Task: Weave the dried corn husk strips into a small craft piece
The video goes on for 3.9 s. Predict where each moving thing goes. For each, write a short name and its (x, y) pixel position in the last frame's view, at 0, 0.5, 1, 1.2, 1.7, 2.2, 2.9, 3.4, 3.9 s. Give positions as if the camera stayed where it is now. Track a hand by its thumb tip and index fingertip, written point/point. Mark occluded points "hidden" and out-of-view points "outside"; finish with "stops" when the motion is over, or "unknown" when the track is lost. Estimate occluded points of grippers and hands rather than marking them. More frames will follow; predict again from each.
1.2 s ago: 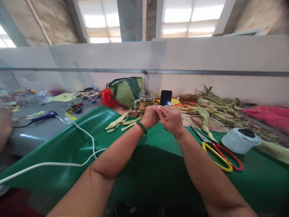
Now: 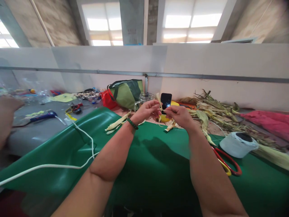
left hand: (161, 104)/(162, 106) (157, 110)/(162, 109) (163, 107)/(163, 109) (164, 108)/(163, 110) (163, 112)/(162, 114) (166, 114)/(161, 113) (164, 112)/(161, 112) (164, 111)/(163, 112) (163, 108)/(164, 111)
right hand: (163, 111)/(164, 114) (163, 109)/(163, 112) (164, 107)/(162, 108) (165, 106)/(162, 108) (161, 109)/(161, 110) (164, 109)/(163, 110) (165, 110)/(162, 109) (165, 110)/(163, 109) (159, 110)/(158, 111)

